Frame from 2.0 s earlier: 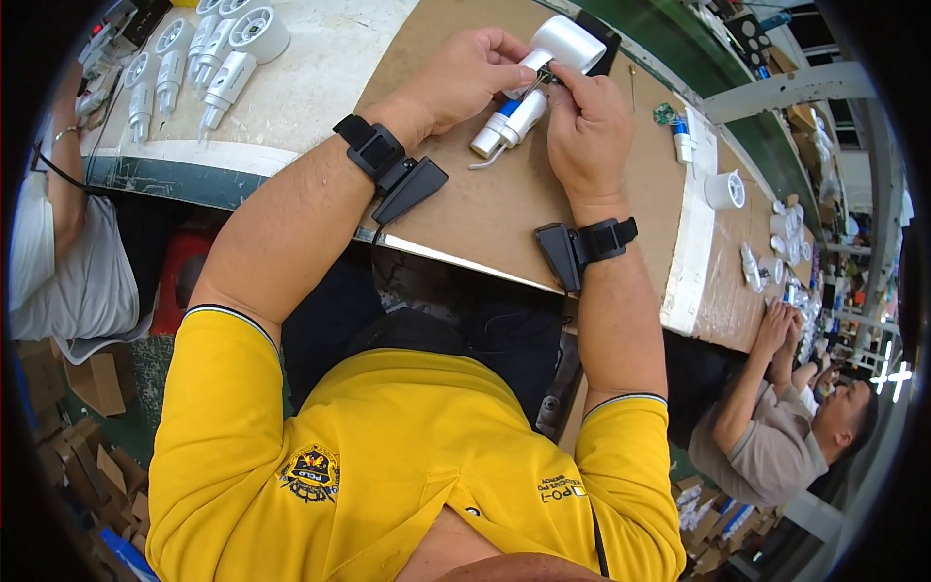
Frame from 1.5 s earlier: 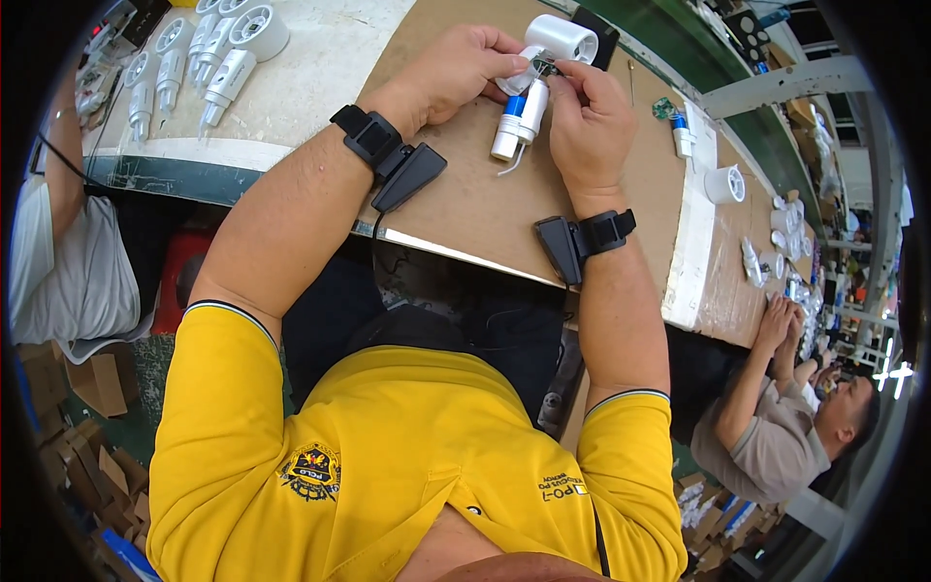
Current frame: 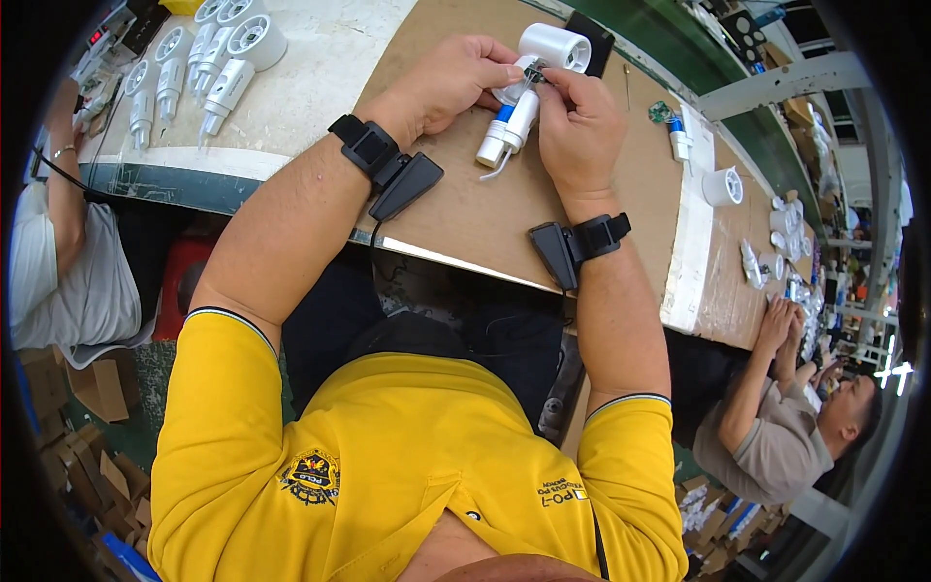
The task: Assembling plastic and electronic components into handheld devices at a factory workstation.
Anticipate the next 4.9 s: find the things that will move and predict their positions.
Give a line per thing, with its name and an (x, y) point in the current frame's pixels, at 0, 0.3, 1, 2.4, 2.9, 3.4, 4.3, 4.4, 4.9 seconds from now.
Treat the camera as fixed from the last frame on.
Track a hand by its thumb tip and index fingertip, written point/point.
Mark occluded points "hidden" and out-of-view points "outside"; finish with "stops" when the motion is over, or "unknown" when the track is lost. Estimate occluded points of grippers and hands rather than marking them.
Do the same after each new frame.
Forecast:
white handheld fan assembly: (529, 86) (529, 86) (529, 87) (531, 83) (550, 65) (561, 68) (552, 69) (546, 72) (542, 79)
left hand: (521, 68)/(522, 67) (524, 71)/(522, 67) (526, 76)/(523, 70) (529, 64)/(524, 45) (557, 70)/(533, 37) (574, 83)/(542, 60) (556, 69)/(551, 57) (540, 62)/(547, 48) (524, 58)/(548, 47)
right hand: (549, 85)/(550, 74) (549, 86)/(550, 74) (547, 86)/(544, 75) (554, 79)/(556, 72) (572, 78)/(569, 70) (586, 81)/(575, 73) (573, 80)/(577, 75) (570, 81)/(576, 75) (558, 84)/(566, 71)

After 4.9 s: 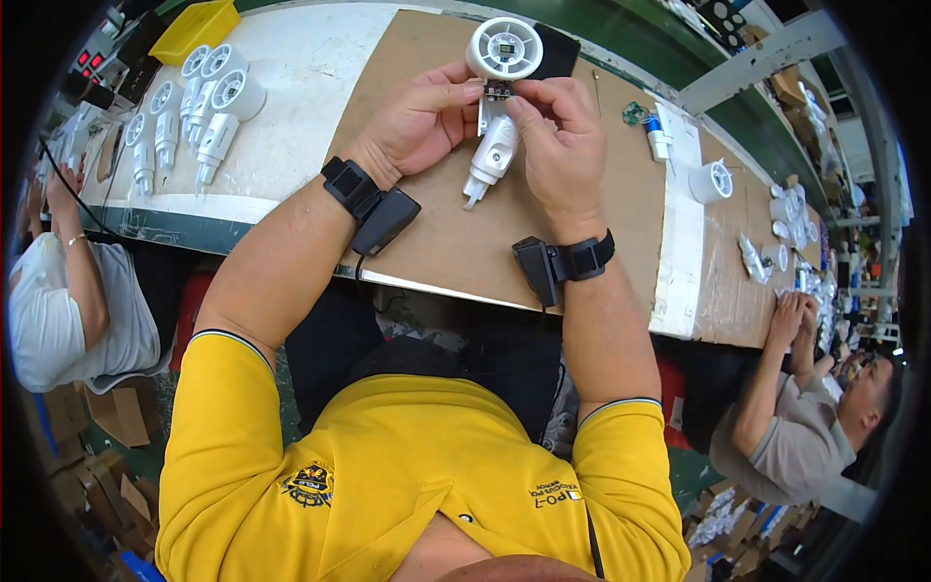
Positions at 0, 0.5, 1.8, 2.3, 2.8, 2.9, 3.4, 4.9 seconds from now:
white handheld fan assembly: (499, 99) (490, 102) (483, 71) (486, 71) (481, 66) (481, 67) (478, 65) (482, 76)
left hand: (477, 81)/(503, 66) (475, 80)/(498, 66) (484, 83)/(482, 42) (487, 86)/(486, 45) (483, 83)/(474, 39) (485, 84)/(474, 39) (487, 86)/(467, 41) (498, 106)/(472, 47)
right hand: (514, 103)/(520, 87) (504, 105)/(505, 92) (505, 130)/(512, 89) (505, 135)/(506, 93) (509, 114)/(521, 78) (512, 109)/(523, 77) (510, 101)/(525, 67) (490, 119)/(523, 73)

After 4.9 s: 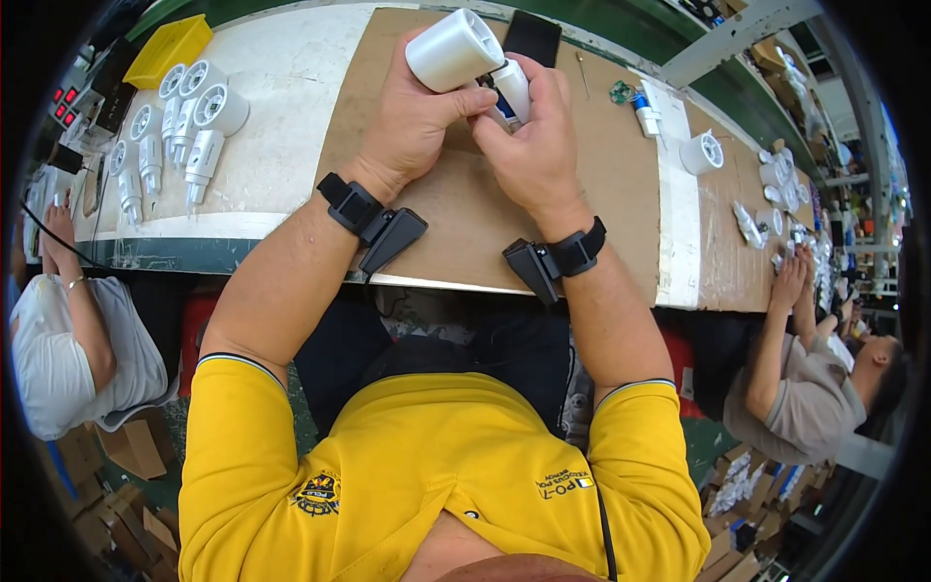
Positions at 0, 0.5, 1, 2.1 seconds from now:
white handheld fan assembly: (470, 68) (475, 74) (476, 80) (430, 50)
left hand: (489, 97)/(457, 40) (496, 102)/(463, 49) (502, 112)/(470, 57) (456, 74)/(462, 56)
right hand: (482, 111)/(510, 62) (486, 109)/(506, 69) (487, 118)/(500, 89) (520, 89)/(535, 83)

